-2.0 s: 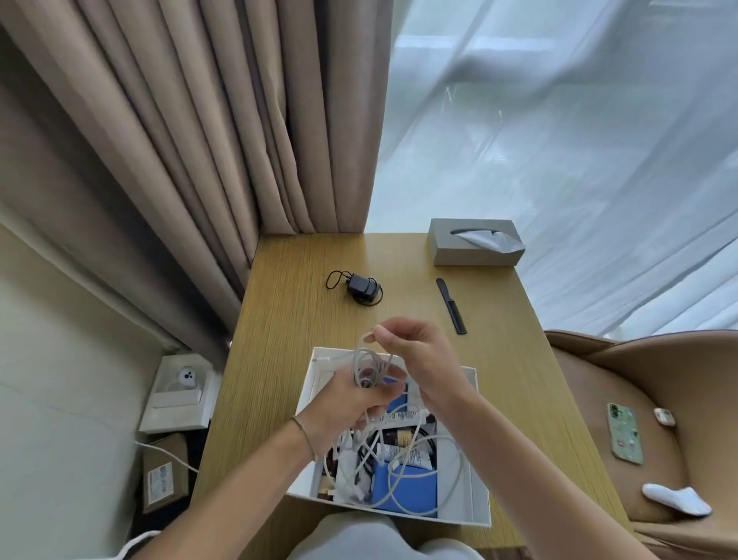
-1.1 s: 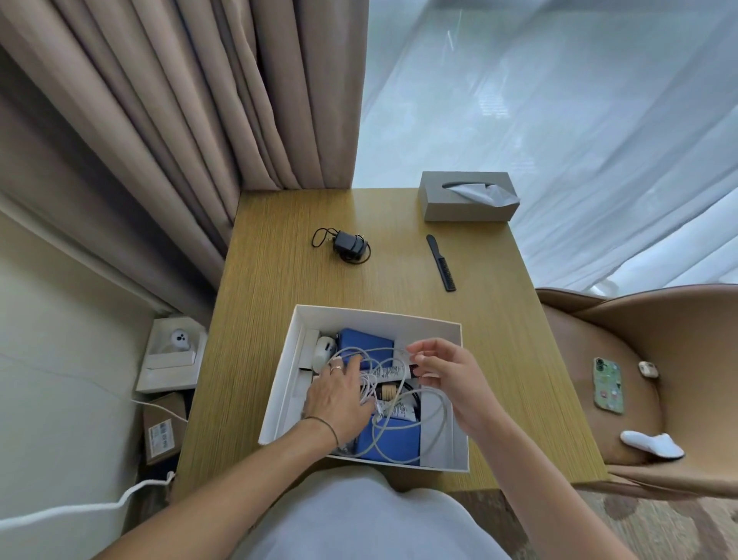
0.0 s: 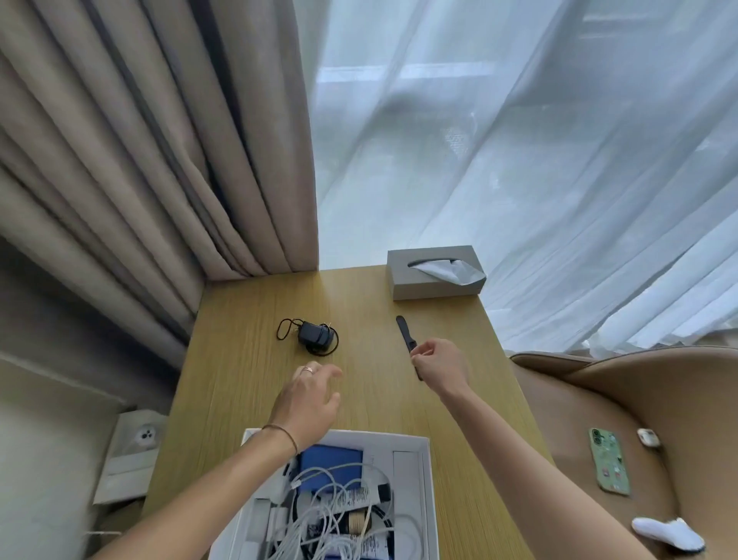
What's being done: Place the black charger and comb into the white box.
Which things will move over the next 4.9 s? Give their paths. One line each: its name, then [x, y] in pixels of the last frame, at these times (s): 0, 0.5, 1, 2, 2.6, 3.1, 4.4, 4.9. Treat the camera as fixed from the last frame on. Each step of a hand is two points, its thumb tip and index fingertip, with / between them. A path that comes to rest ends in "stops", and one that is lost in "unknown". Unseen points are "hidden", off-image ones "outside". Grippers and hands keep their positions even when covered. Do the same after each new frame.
black charger with cord: [314, 336] [314, 336] [314, 336] [323, 334] [294, 313] [268, 359] [268, 424] [280, 499]
black comb: [408, 341] [410, 342] [398, 344] [380, 351] [370, 437] [376, 534] [371, 554] [371, 554]
left hand: [336, 387]/[342, 368] [331, 369]/[337, 357] [322, 358]/[328, 343] [311, 344]/[325, 320] [307, 328]/[298, 295] [290, 379]/[272, 332] [276, 444]/[249, 416] [256, 494]/[279, 454]
right hand: [415, 355]/[407, 355] [410, 345]/[422, 348] [398, 345]/[404, 349] [378, 354]/[376, 343] [370, 420]/[368, 422] [377, 488]/[374, 497] [281, 455]/[269, 492] [329, 449]/[341, 478]

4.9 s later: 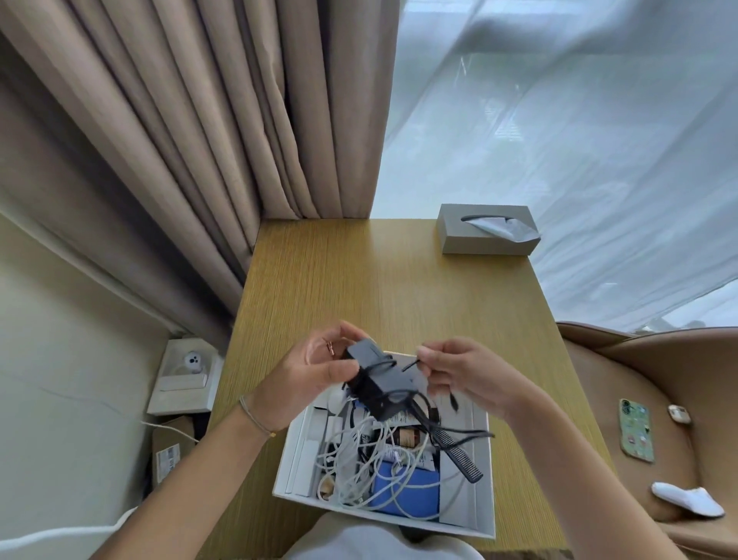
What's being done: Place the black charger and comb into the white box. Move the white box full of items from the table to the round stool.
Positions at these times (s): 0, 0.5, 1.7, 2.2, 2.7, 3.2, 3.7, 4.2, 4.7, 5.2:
black charger with cord: [378, 379] [370, 334] [382, 387] [370, 384] [381, 385] stops
white cardboard box: [386, 450] [386, 450] [386, 450] [386, 450] [386, 450] [378, 435] [397, 433] [433, 482] outside outside
left hand: [369, 363]/[370, 348] [372, 338]/[341, 334] [321, 369]/[332, 363] [300, 404]/[305, 382] [305, 403]/[294, 402] [300, 407]/[288, 430] [300, 397]/[280, 419] [340, 397]/[313, 414] [445, 540]/[410, 558] outside
right hand: [413, 351]/[420, 378] [391, 364]/[386, 394] [392, 396]/[394, 404] [380, 391]/[388, 402] [450, 395]/[458, 423] [477, 438]/[494, 468] [497, 456]/[509, 486] outside outside unknown

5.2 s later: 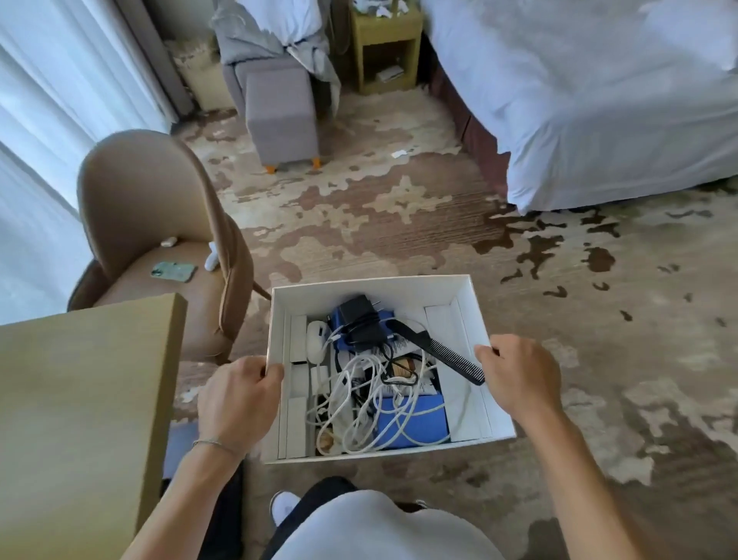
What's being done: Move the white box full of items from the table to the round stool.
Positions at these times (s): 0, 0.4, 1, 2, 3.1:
white cardboard box: [383, 367] [575, 401] outside outside outside
left hand: [272, 364]/[254, 398] [458, 355]/[442, 380] [732, 385]/[720, 399] outside outside
right hand: [485, 350]/[505, 372] [700, 428]/[735, 466] outside outside outside

